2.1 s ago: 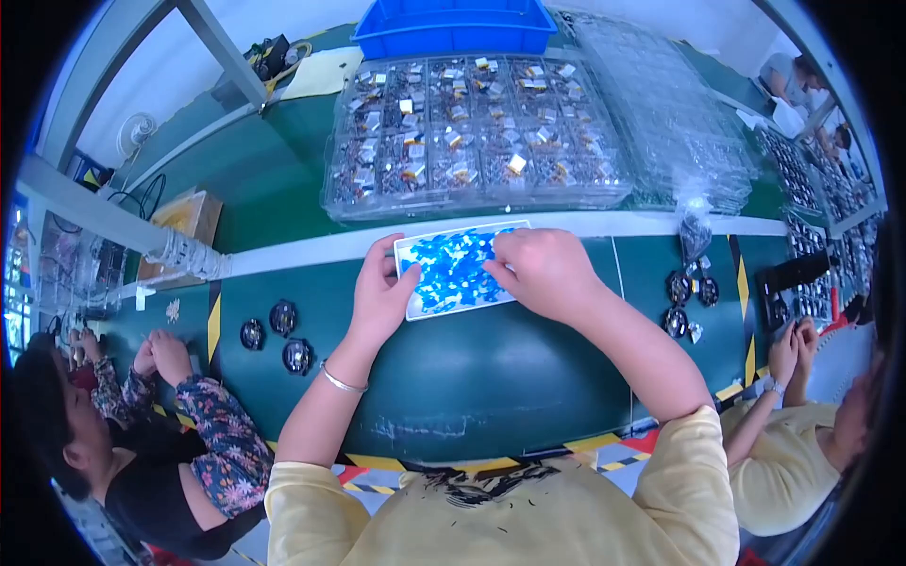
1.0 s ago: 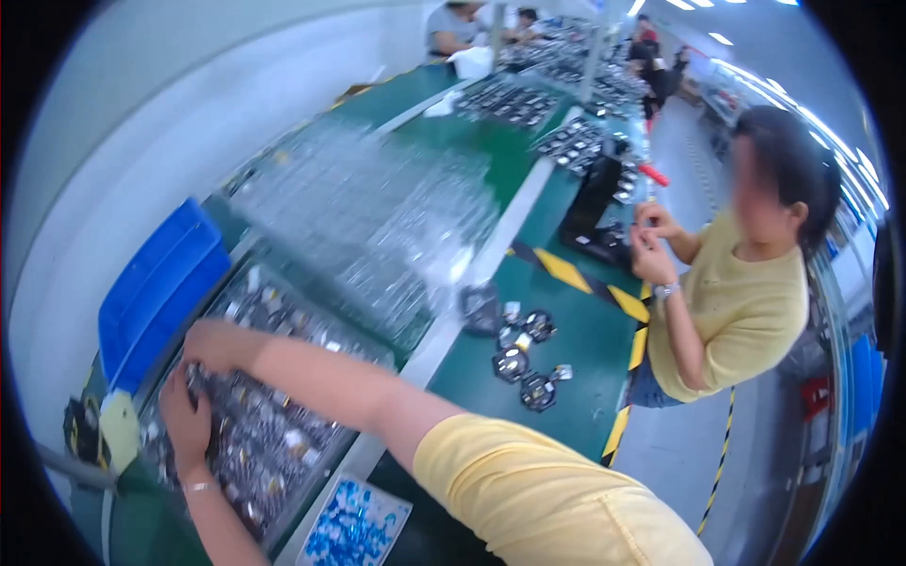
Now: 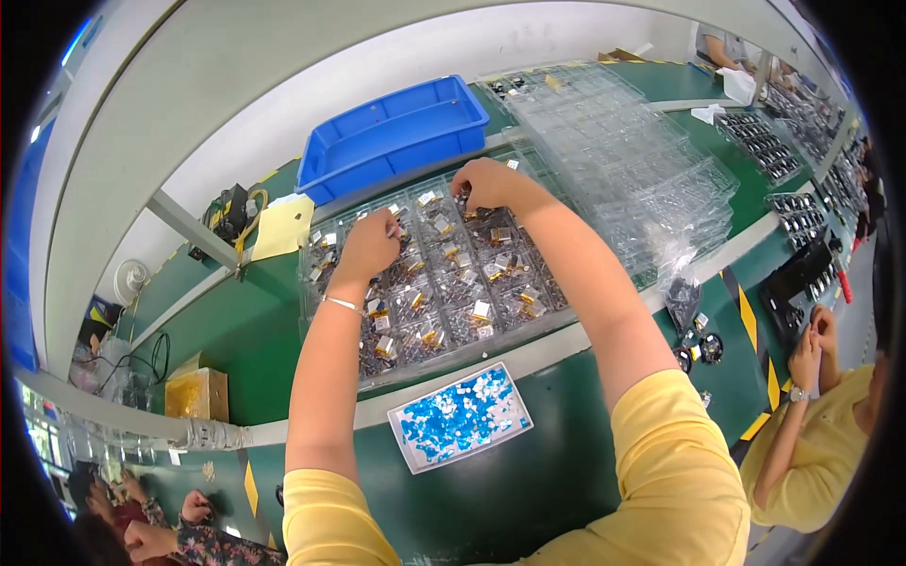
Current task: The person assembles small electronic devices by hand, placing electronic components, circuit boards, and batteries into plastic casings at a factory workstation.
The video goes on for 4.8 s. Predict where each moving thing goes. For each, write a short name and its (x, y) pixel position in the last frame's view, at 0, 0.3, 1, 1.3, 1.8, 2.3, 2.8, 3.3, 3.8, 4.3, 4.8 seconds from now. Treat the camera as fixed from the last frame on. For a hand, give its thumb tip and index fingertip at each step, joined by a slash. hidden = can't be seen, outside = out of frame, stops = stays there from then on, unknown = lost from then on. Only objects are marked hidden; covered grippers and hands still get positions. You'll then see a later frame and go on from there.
circuit board with battery: hidden hidden hidden hidden hidden hidden hidden (455, 172) (436, 182) (478, 456) (483, 495)
small bunch of circuit boards and batteries: (396, 225) (397, 226) (430, 329) (500, 472) (523, 486) (533, 499) stops
bunch of circuit boards and batteries: (464, 194) (476, 169) (489, 155) (497, 148) (511, 133) (527, 455) (532, 471) stops
bunch of circuit boards and batteries: hidden hidden hidden hidden hidden hidden (508, 173) (505, 166) (491, 173) (526, 126) (495, 171)
left hand: (390, 237)/(391, 229) (391, 235)/(391, 220) (435, 351)/(438, 314) (510, 471)/(521, 463) (507, 510)/(514, 486) (449, 221)/(447, 203) (464, 182)/(443, 181) (453, 173)/(441, 179) (426, 182)/(420, 186) (463, 458)/(463, 447) (472, 502)/(474, 492)
right hand: (469, 209)/(459, 193) (477, 169)/(472, 166) (461, 204)/(464, 187) (461, 202)/(462, 195) (497, 153)/(495, 145) (531, 477)/(522, 434) (509, 199)/(517, 182) (512, 163)/(510, 158) (503, 179)/(495, 174) (520, 146)/(511, 130) (509, 174)/(503, 168)

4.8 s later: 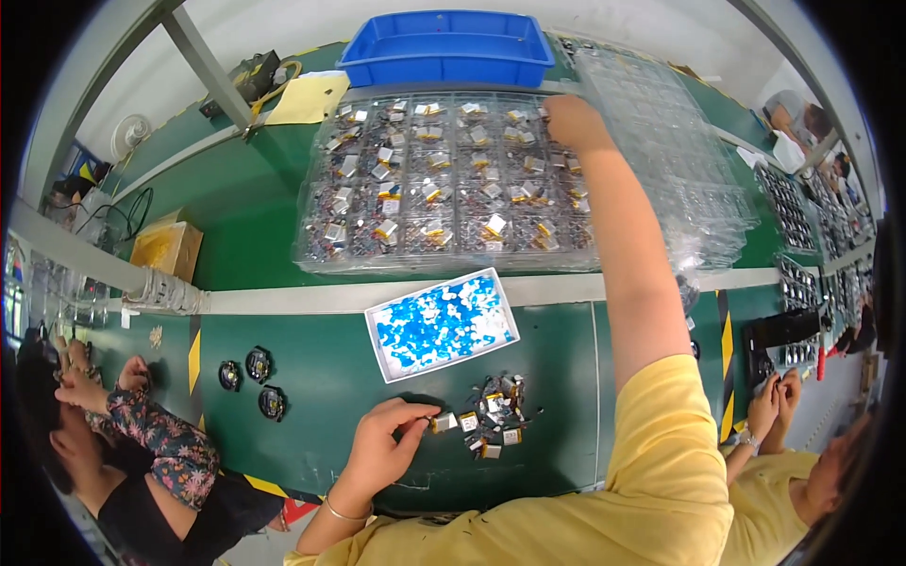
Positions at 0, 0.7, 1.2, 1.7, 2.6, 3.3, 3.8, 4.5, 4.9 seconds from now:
black watch casing: (272, 403) (272, 403) (272, 403) (272, 403) (272, 403) (272, 403) (272, 403) (400, 388) (447, 395)
circuit board with battery: (439, 422) (454, 419) (451, 421) (455, 408) (462, 412) (464, 424) (499, 415) (471, 416) (498, 410)
bunch of circuit boards and batteries: (545, 113) (491, 403) (476, 425) stops
left hand: (425, 426)/(430, 415) (431, 415)/(435, 407) (447, 409)/(447, 397) (447, 404)/(446, 383) (464, 424)/(466, 419) (455, 418)/(459, 417) (428, 435)/(432, 400) (400, 390)/(391, 372) (452, 397)/(456, 375)
right hand: (557, 121)/(553, 114) (504, 408)/(492, 381) (458, 436)/(439, 387) (470, 409)/(460, 390) (461, 417)/(452, 401) (495, 353)/(488, 342) (488, 415)/(487, 404) (466, 424)/(460, 409) (487, 408)/(488, 398)

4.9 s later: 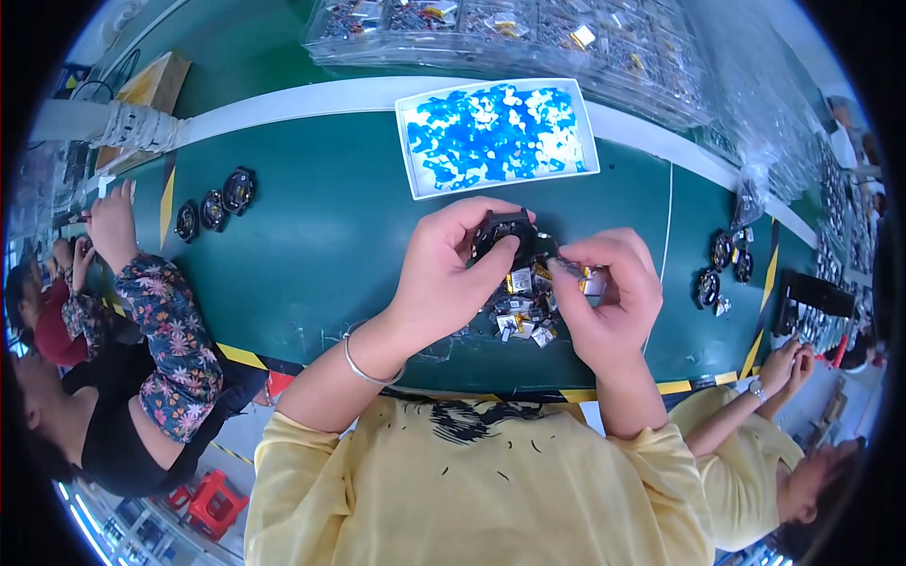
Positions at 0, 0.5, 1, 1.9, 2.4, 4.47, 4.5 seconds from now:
black watch casing: (505, 241) (542, 279) (569, 234) (556, 249) (529, 246) (536, 327) (536, 327)
circuit board with battery: (578, 273) hidden hidden hidden hidden (580, 346) (579, 346)
left hand: (513, 243)/(525, 214) (537, 277)/(548, 251) (566, 252)/(570, 232) (559, 260)/(563, 239) (535, 255)/(534, 236) (538, 323)/(556, 297) (539, 323)/(556, 297)
right hand: (560, 267)/(570, 253) (563, 282)/(573, 275) (596, 275)/(600, 265) (601, 275)/(601, 261) (594, 294)/(600, 276) (569, 329)/(576, 329) (570, 328)/(576, 328)

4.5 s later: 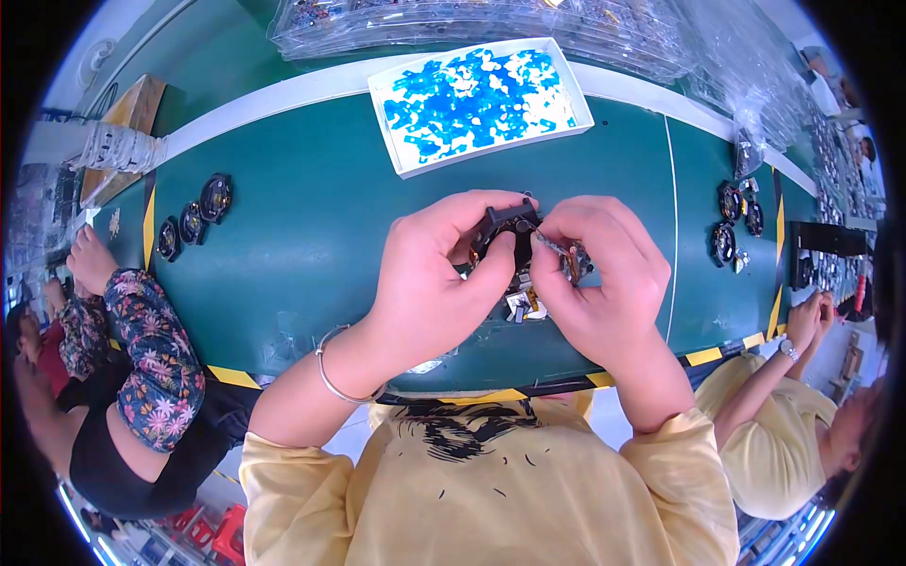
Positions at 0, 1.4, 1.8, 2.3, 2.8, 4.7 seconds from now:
black watch casing: (507, 238) (486, 202) (511, 246) (497, 244) (489, 265) (501, 245)
circuit board with battery: (565, 256) (563, 165) (532, 185) (491, 175) (510, 198) (511, 186)
left hand: (513, 241)/(525, 206) (485, 204)/(500, 193) (525, 223)/(526, 219) (490, 200)/(493, 188) (500, 215)/(510, 216) (501, 242)/(522, 194)
right hand: (550, 240)/(554, 230) (545, 214)/(529, 162) (542, 200)/(540, 191) (534, 218)/(529, 210) (531, 225)/(528, 222) (545, 234)/(545, 230)

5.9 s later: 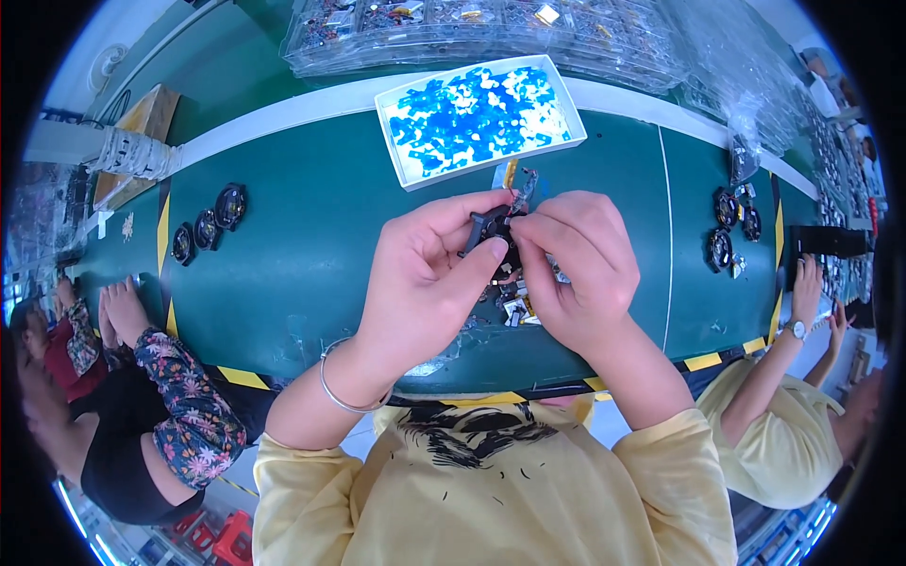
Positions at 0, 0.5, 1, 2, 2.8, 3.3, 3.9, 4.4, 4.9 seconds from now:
black watch casing: (494, 238) (473, 240) (648, 204) (703, 212) stops
black watch casing: (229, 207) (229, 207) (229, 207) (229, 207) (229, 207) (229, 207) (229, 207) (276, 175) (440, 192)
circuit board with battery: (520, 185) (481, 184) (685, 180) (731, 212) stops
circuit board with battery: hidden hidden hidden (480, 238) (517, 273) (522, 262) (530, 230) (540, 209) (549, 240)
left hand: (501, 243)/(514, 194) (481, 214)/(489, 202) (476, 208)/(481, 180) (463, 207)/(475, 187) (512, 265)/(521, 262) (509, 265)/(514, 265) (490, 230)/(509, 199) (289, 176)/(263, 146) (443, 190)/(452, 157)
right hand: (528, 231)/(526, 224) (552, 216)/(543, 204) (679, 195)/(681, 183) (526, 265)/(530, 236) (539, 270)/(526, 254) (540, 241)/(540, 231) (529, 224)/(531, 184) (563, 218)/(561, 208) (545, 247)/(543, 224)

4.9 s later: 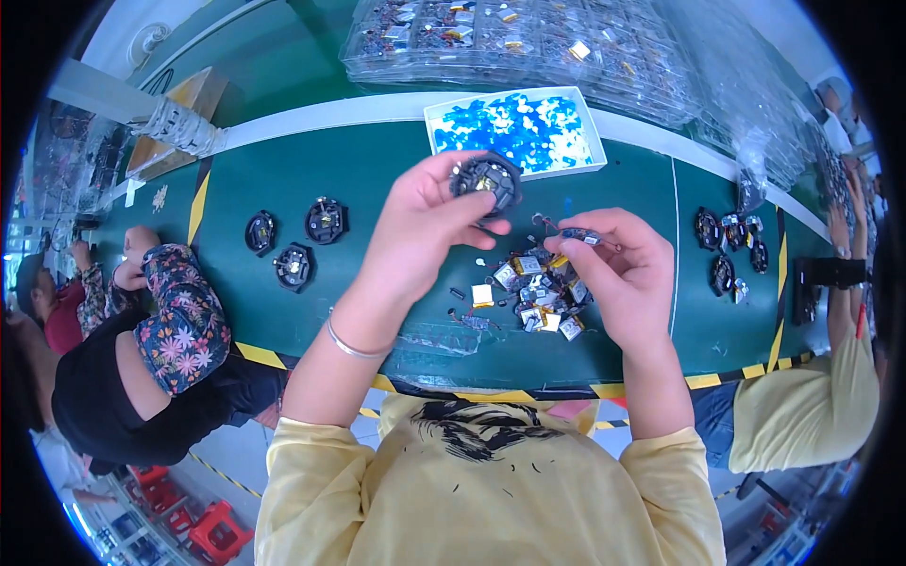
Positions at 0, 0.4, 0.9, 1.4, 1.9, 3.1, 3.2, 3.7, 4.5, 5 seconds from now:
black watch casing: (486, 185) (522, 225) (537, 236) (532, 236) (524, 237) (504, 237) (485, 222) (522, 226) (531, 262) (525, 257)
circuit board with battery: (572, 238) (592, 264) (583, 269) (581, 268) (579, 271) (582, 215) (568, 209) (569, 216) (547, 215) (522, 205)
left hand: (485, 188)/(493, 162) (528, 227)/(535, 198) (537, 251)/(556, 207) (531, 248)/(550, 211) (538, 236)/(547, 216) (539, 207)/(551, 208) (516, 204)/(536, 196) (511, 215)/(531, 205) (547, 249)/(555, 243) (538, 215)/(549, 223)
right hand: (569, 244)/(568, 224) (573, 245)/(578, 235) (566, 243)/(580, 238) (562, 246)/(575, 237) (561, 249)/(569, 240) (565, 223)/(557, 205) (570, 226)/(559, 208) (584, 228)/(574, 213) (583, 239)/(581, 223) (561, 242)/(564, 237)

